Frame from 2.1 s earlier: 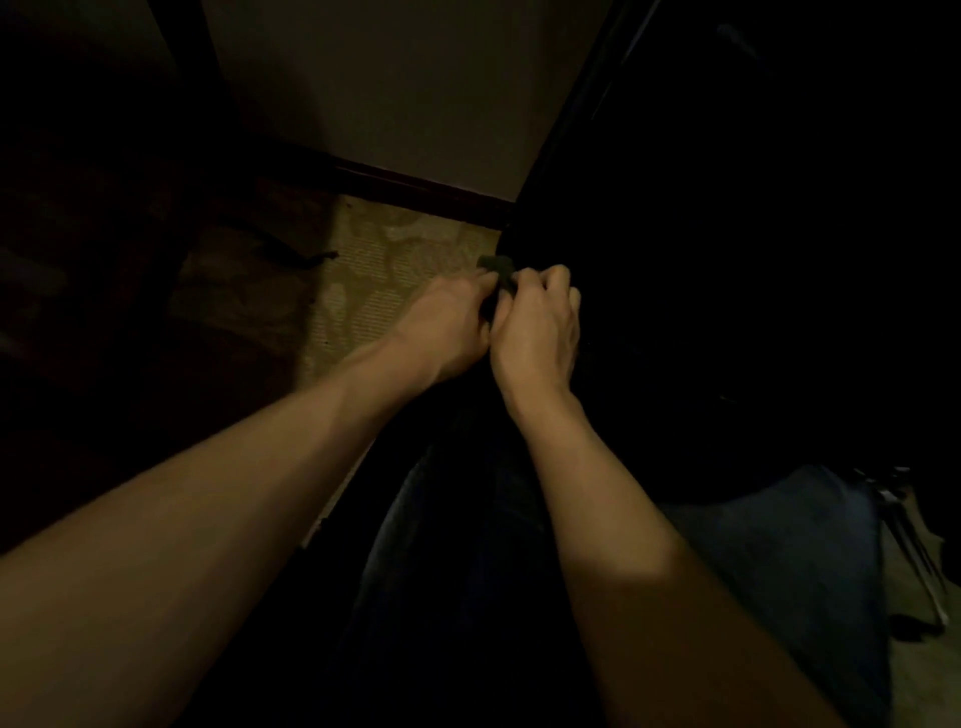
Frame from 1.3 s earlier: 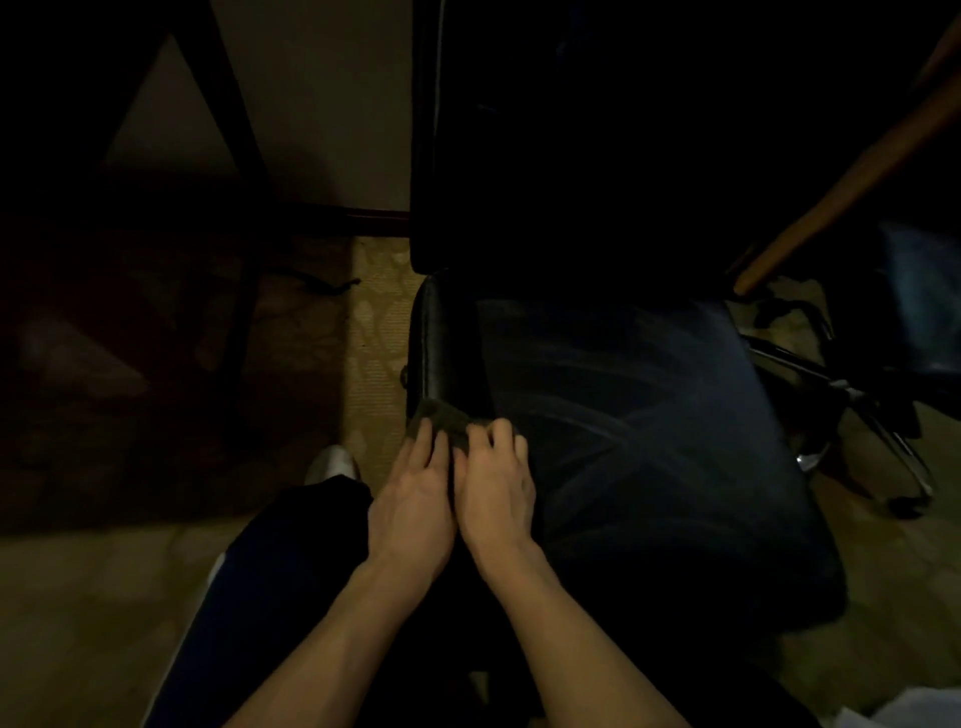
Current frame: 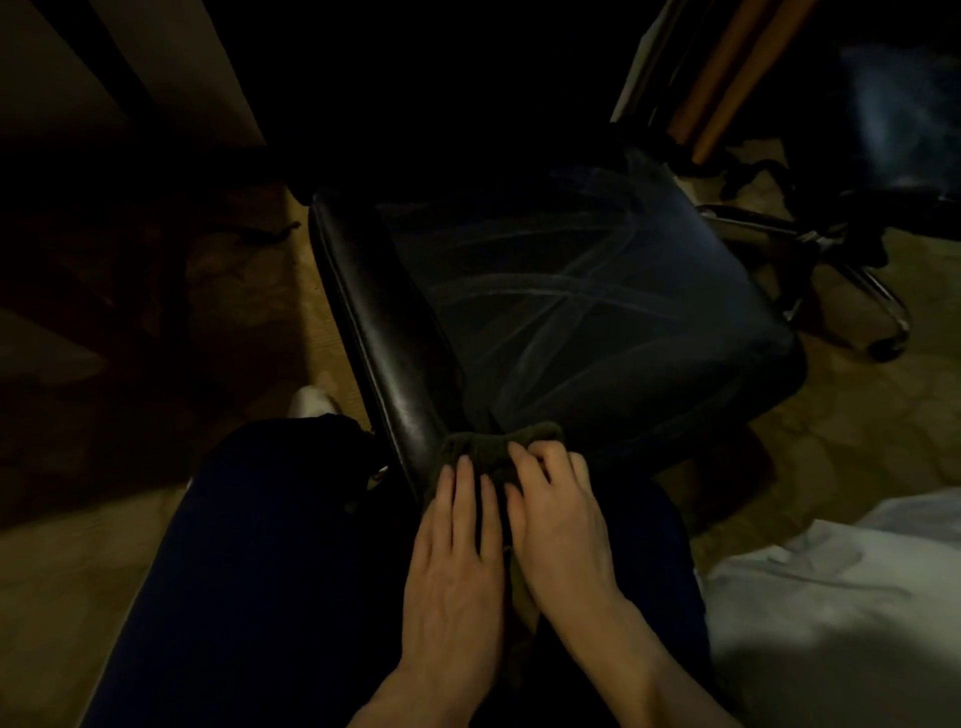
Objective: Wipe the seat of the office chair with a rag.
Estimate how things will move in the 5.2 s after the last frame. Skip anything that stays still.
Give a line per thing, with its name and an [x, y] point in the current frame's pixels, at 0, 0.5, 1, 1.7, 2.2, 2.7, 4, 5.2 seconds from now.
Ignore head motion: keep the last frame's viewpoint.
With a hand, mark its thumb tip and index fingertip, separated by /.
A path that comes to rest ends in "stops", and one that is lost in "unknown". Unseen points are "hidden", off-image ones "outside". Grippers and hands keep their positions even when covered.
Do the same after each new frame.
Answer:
dark green rag: [495, 455] [565, 430] [631, 406] [650, 411] [663, 412] [783, 319] [483, 426] [350, 164]

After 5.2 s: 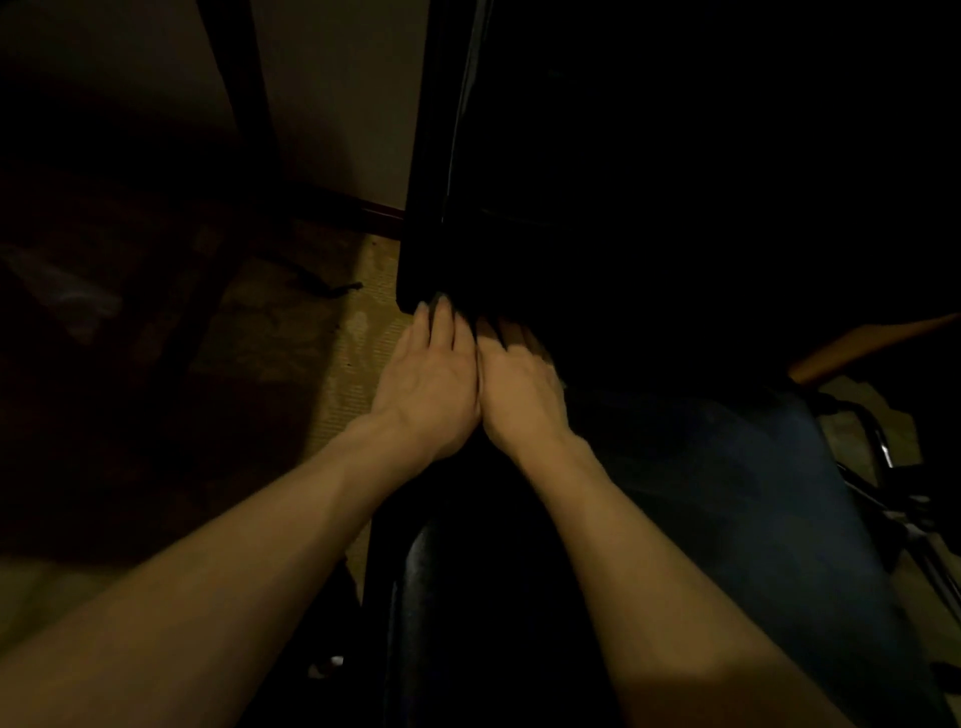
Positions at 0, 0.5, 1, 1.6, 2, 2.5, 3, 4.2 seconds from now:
dark green rag: [468, 318] [471, 368] [486, 571] [546, 719] [547, 548] [555, 587] [557, 575] outside
left hand: [470, 370]/[455, 297] [448, 420]/[454, 342] [464, 704]/[460, 579] outside [530, 595]/[531, 509] [511, 537]/[500, 540] [498, 522]/[501, 534] outside/[610, 704]
right hand: [469, 358]/[475, 304] [482, 405]/[499, 352] [464, 687]/[495, 600] outside [549, 599]/[558, 539] [573, 586]/[608, 533] [625, 561]/[634, 565] outside

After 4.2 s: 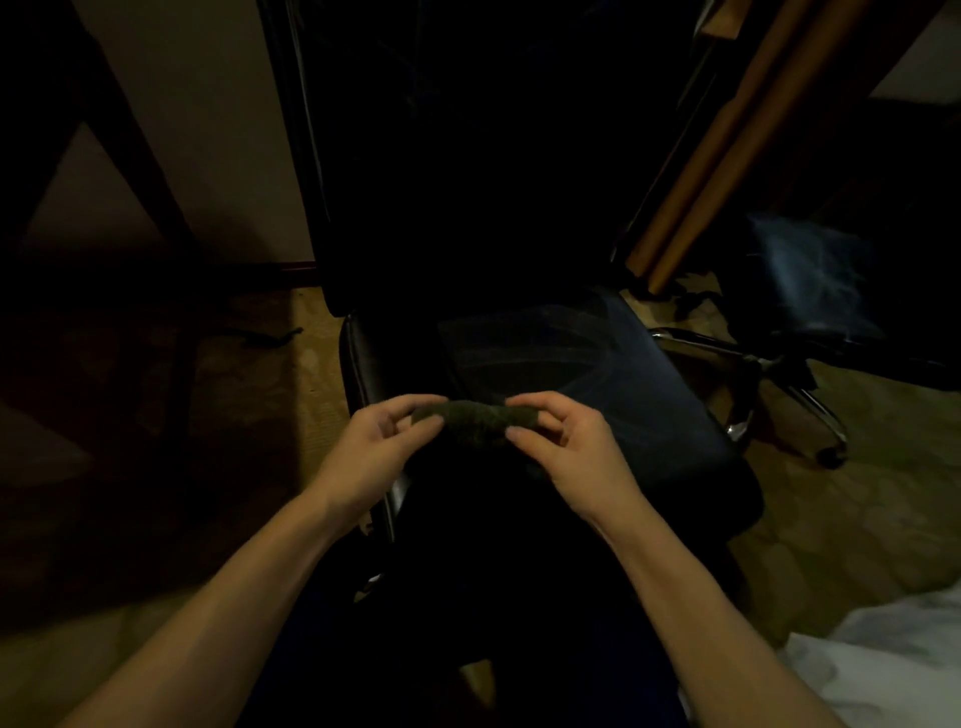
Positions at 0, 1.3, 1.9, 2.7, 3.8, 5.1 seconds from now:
dark green rag: [475, 420] [467, 407] [402, 304] [357, 330] [455, 302] [512, 463]
left hand: [438, 422]/[455, 400] [463, 440]/[464, 391] [403, 323]/[400, 299] [366, 361]/[367, 334] [443, 316]/[440, 296] [499, 501]/[500, 444]
right hand: [510, 433]/[501, 400] [489, 467]/[482, 426] [417, 313]/[407, 291] [376, 353]/[371, 336] [468, 305]/[467, 304] [531, 487]/[521, 442]

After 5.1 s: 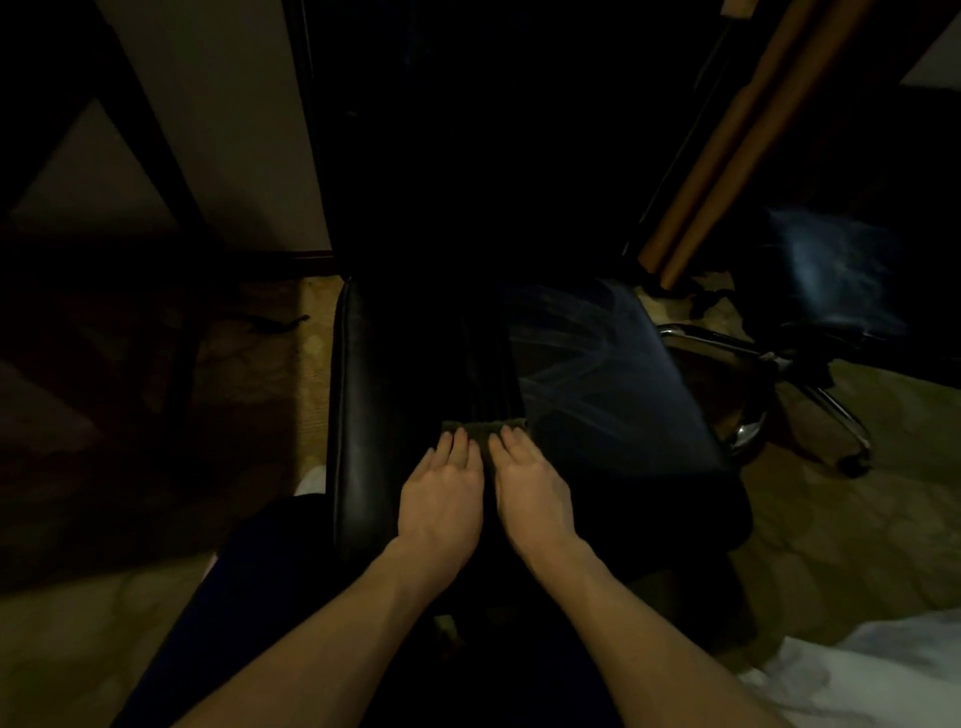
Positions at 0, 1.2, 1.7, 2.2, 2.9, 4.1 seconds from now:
dark green rag: [483, 437] [487, 351] [501, 316] [514, 286] [512, 397] [547, 374]
left hand: [466, 474]/[471, 417] [482, 384]/[481, 335] [496, 303]/[493, 269] [502, 299]/[504, 269] [496, 432]/[507, 383] [535, 412]/[544, 361]
right hand: [502, 462]/[495, 417] [494, 379]/[490, 337] [513, 294]/[507, 277] [523, 290]/[521, 288] [523, 419]/[521, 380] [550, 400]/[556, 359]

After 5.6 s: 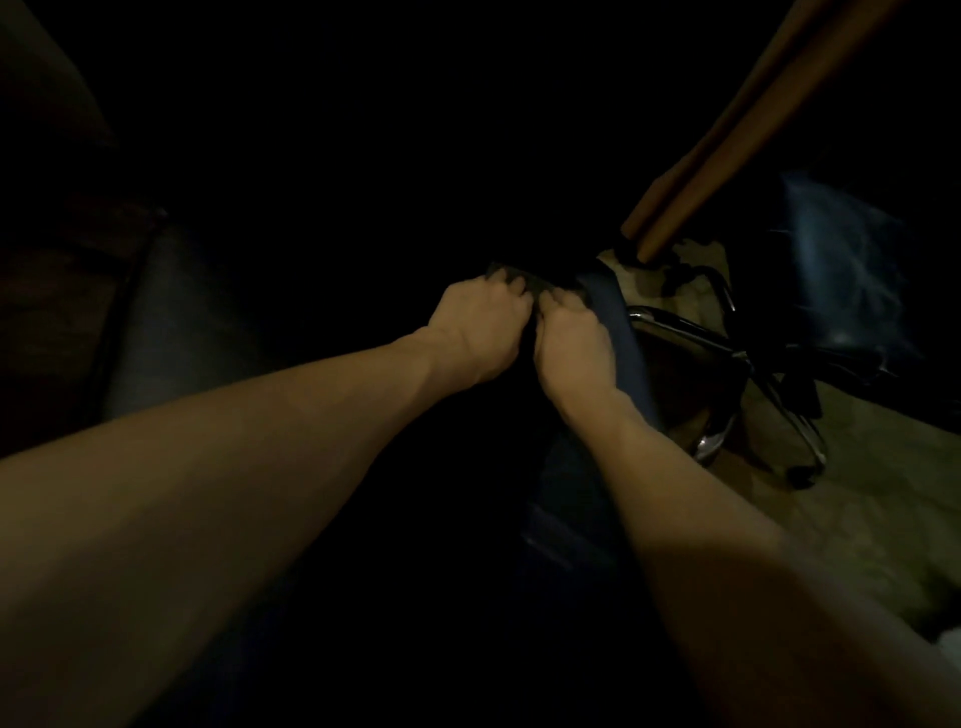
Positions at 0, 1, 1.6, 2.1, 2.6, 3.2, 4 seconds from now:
dark green rag: [533, 288] [490, 657] [542, 624] [579, 444] [568, 263] [598, 276] [614, 521]
left hand: [513, 316]/[524, 288] outside/[498, 634] [508, 704]/[541, 602] [554, 504]/[579, 425] [562, 296]/[569, 240] [591, 310]/[594, 277] [587, 585]/[622, 509]
right hand: [546, 317]/[542, 307] [498, 713]/[517, 622] [545, 678]/[577, 594] [587, 480]/[603, 419] [579, 287]/[575, 263] [607, 309]/[599, 308] [626, 571]/[638, 502]

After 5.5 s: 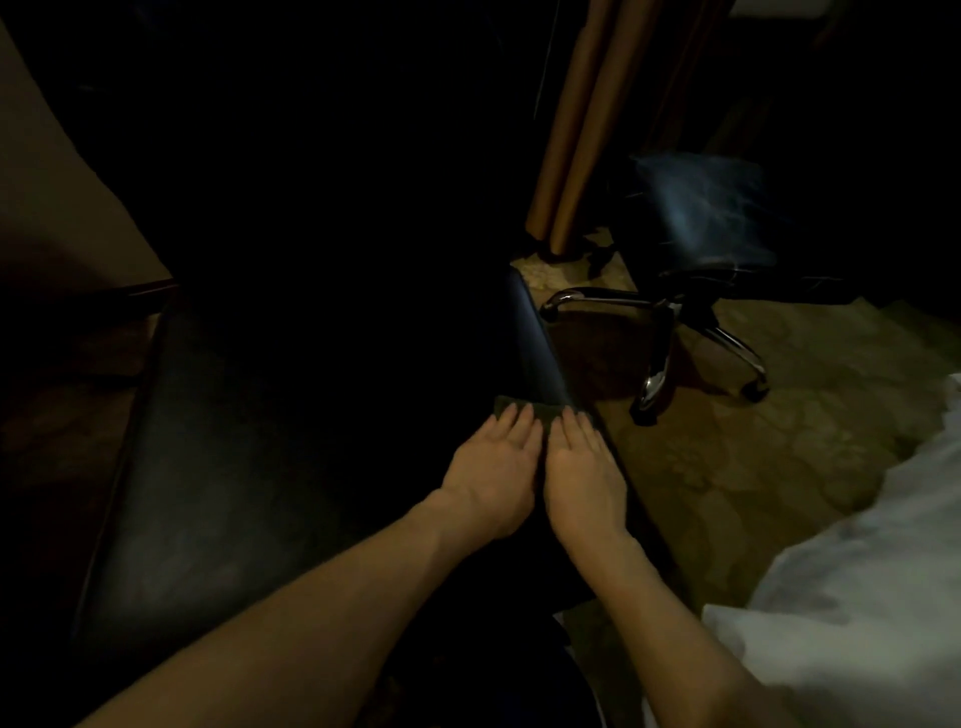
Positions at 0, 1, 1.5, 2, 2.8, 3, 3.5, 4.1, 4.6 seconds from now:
dark green rag: [541, 414] [491, 542] [540, 434] [575, 348] [405, 509] [394, 515] [526, 405] [524, 311] hidden
black leather office chair: [345, 360] [392, 355] [396, 344] [389, 337] [388, 362] [384, 359] [382, 348] stops
left hand: [530, 462]/[540, 402] [460, 629]/[468, 567] [532, 476]/[545, 420] [570, 385]/[575, 340] [380, 585]/[390, 519] [361, 607]/[373, 551] [509, 453]/[519, 398] [514, 334]/[522, 303] [371, 261]/[379, 247]
right hand: [563, 447]/[563, 400] [507, 593]/[529, 529] [561, 474]/[568, 426] [585, 379]/[589, 350] [422, 564]/[433, 497] [400, 605]/[416, 554] [536, 437]/[542, 393] [529, 337]/[536, 324] [381, 261]/[390, 258]

